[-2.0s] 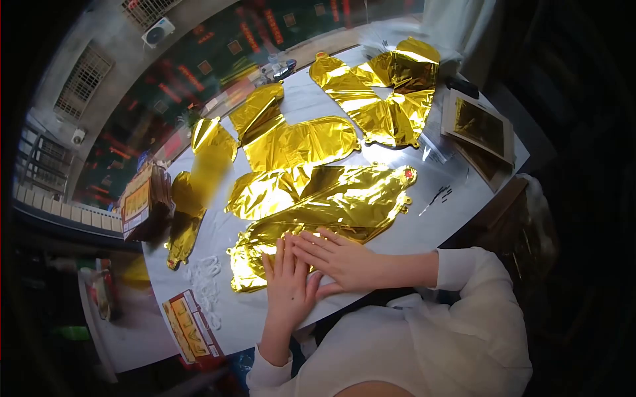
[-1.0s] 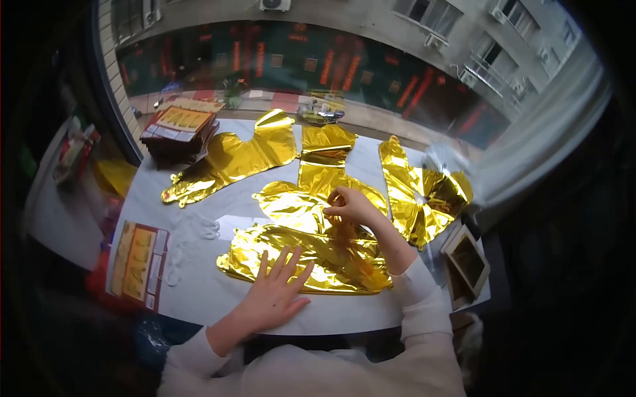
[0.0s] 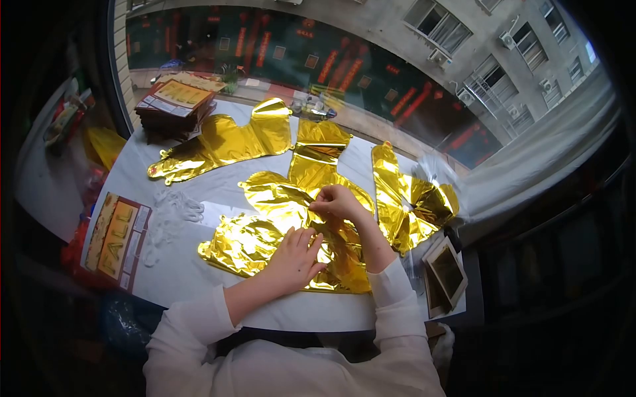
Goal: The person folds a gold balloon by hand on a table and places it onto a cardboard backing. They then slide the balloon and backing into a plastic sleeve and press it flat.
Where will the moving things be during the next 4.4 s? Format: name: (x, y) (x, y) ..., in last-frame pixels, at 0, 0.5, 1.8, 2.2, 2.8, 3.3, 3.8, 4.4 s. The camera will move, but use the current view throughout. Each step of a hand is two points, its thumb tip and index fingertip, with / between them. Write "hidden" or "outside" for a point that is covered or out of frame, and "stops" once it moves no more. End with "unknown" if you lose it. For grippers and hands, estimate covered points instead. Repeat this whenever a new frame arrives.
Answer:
gold foil balloon: (290, 241) (294, 242) (296, 243) (295, 242) (295, 250) (295, 250) (298, 253) (304, 255)
left hand: (323, 266)/(320, 235) (279, 262)/(283, 236) (275, 255)/(278, 228) (275, 256)/(277, 228) (276, 256)/(277, 241) (240, 229)/(244, 218) (285, 265)/(285, 239) (291, 260)/(290, 232)
right hand: (310, 207)/(320, 207) (310, 208)/(320, 208) (318, 232)/(328, 207) (327, 233)/(334, 219) (318, 264)/(317, 236) (311, 278)/(317, 244) (318, 272)/(322, 244) (356, 254)/(359, 243)

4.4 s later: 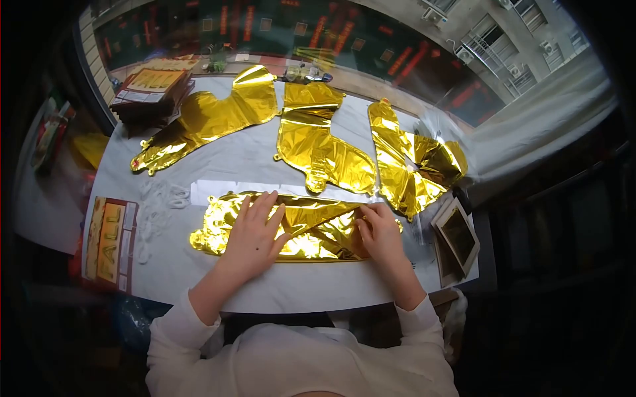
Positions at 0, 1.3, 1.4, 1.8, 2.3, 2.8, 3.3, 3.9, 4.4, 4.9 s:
gold foil balloon: (300, 228) (297, 229) (295, 229) (295, 228) (298, 228) (297, 229) (297, 231) (284, 257) (279, 267) (272, 268)
left hand: (286, 236)/(282, 206) (289, 244)/(279, 203) (288, 244)/(279, 203) (289, 244)/(279, 201) (289, 244)/(279, 202) (289, 246)/(279, 202) (259, 195)/(257, 191) (243, 223)/(238, 218) (214, 250)/(214, 231) (182, 282)/(173, 250)
right hand: (358, 222)/(361, 210) (304, 243)/(311, 205) (305, 241)/(311, 204) (306, 235)/(311, 201) (324, 223)/(340, 197) (331, 206)/(330, 192) (331, 203)/(338, 199) (323, 228)/(323, 225) (332, 237)/(335, 214) (321, 277)/(329, 242)

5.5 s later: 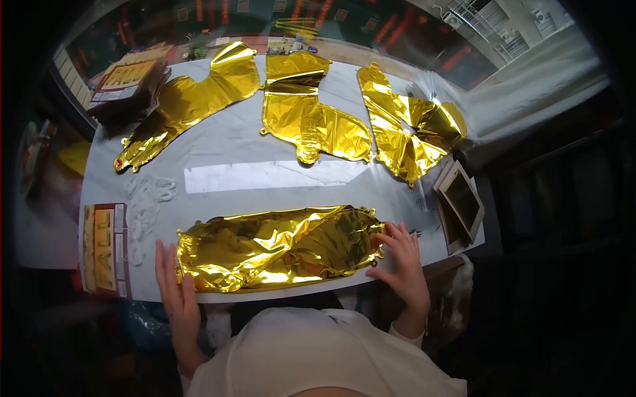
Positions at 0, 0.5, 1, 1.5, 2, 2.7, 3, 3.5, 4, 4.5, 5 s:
gold foil balloon: (284, 249) (278, 248) (264, 248) (273, 246) (280, 246) (271, 247) (268, 247) (268, 247) (269, 246) (244, 246) (245, 243)
FALL printed cardboard backing: (105, 249) (105, 249) (105, 249) (105, 249) (105, 249) (105, 249) (105, 249) (105, 249) (101, 255) (282, 266) (293, 258)
left hand: (182, 275)/(173, 245) (194, 276)/(184, 249) (254, 276)/(232, 230) (253, 261)/(238, 220) (254, 262)/(237, 219) (235, 252)/(227, 214) (248, 268)/(235, 227) (123, 311)/(108, 284) (95, 312)/(89, 308) (286, 320)/(286, 309) (237, 280)/(230, 246)
right hand: (368, 274)/(379, 235) (360, 259)/(366, 228) (264, 271)/(257, 221) (267, 270)/(262, 219) (299, 240)/(314, 194) (283, 247)/(281, 211) (283, 246)/(281, 211) unknown

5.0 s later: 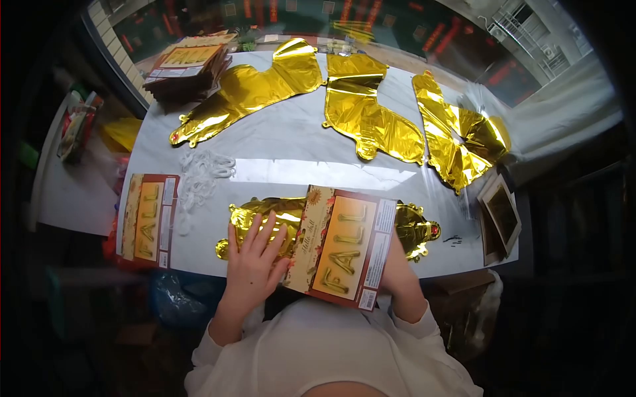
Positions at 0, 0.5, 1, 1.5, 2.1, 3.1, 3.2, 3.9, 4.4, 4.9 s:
gold foil balloon: (298, 226) (290, 227) (315, 234) (314, 235) (317, 234) (372, 231) (372, 232) (378, 232) (381, 232) (398, 235)
FALL printed cardboard backing: (343, 246) (337, 236) (363, 227) (361, 229) (361, 230) (369, 195) (370, 193) (375, 194) (401, 295) (343, 261)
left hand: (284, 261)/(283, 227) (284, 260)/(283, 226) (264, 252)/(255, 221) (218, 249)/(209, 238) (222, 239)/(218, 237) (336, 238)/(330, 201) (337, 239)/(330, 201) (345, 238)/(338, 200) (344, 236)/(341, 200) (292, 237)/(326, 218)
right hand: (358, 232)/(355, 210) (330, 281)/(324, 253) (363, 266)/(351, 243) (359, 270)/(349, 247) (359, 270)/(350, 247) (358, 272)/(358, 261) (359, 272)/(360, 260) (355, 285)/(362, 255) (407, 319)/(400, 297) (360, 298)/(354, 277)

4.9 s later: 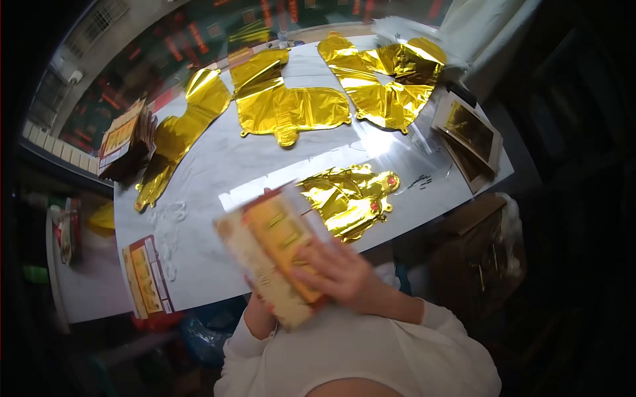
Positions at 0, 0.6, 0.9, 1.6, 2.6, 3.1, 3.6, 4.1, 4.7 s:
gold foil balloon: (343, 203) (355, 197) (358, 195) (349, 198) (354, 201) (356, 199) (350, 204) (322, 227) (319, 217)
FALL printed cardboard backing: (280, 253) (293, 224) (302, 223) (298, 224) (298, 224) (295, 226) (296, 224) (292, 228) (297, 222)
left hand: (250, 246)/(275, 216) (259, 221)/(279, 209) (255, 225)/(238, 192) (303, 236)/(308, 206) (314, 240)/(320, 205) (313, 241)/(318, 206) (313, 241)/(316, 206) (307, 241)/(300, 184) (300, 245)/(312, 217)
right hand: (323, 281)/(302, 263) (324, 258)/(305, 234) (327, 260)/(313, 230) (361, 187)/(364, 161) (358, 192)/(361, 176) (356, 189)/(356, 167) (338, 200)/(339, 184) (305, 188)/(305, 202) (330, 197)/(320, 170)

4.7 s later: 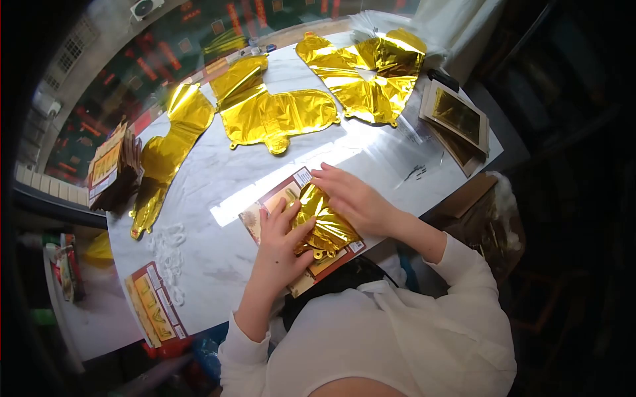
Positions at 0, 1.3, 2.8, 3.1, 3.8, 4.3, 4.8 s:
gold foil balloon: (322, 220) (304, 228) (313, 254) (314, 237) (276, 207) (288, 193) (301, 172)
FALL printed cardboard backing: (300, 228) (251, 270) (241, 274) (241, 274) (244, 280) (246, 251) (271, 226)
left hand: (306, 251)/(315, 221) (310, 302)/(264, 255) (258, 242)/(273, 230) (280, 244)/(276, 230) (280, 322)/(248, 284) (265, 293)/(244, 259) (290, 241)/(274, 205)
right hand: (331, 199)/(317, 174) (320, 227)/(308, 189) (328, 215)/(319, 217) (336, 211)/(325, 208) (313, 239)/(334, 165) (311, 196)/(322, 154) (315, 195)/(326, 156)

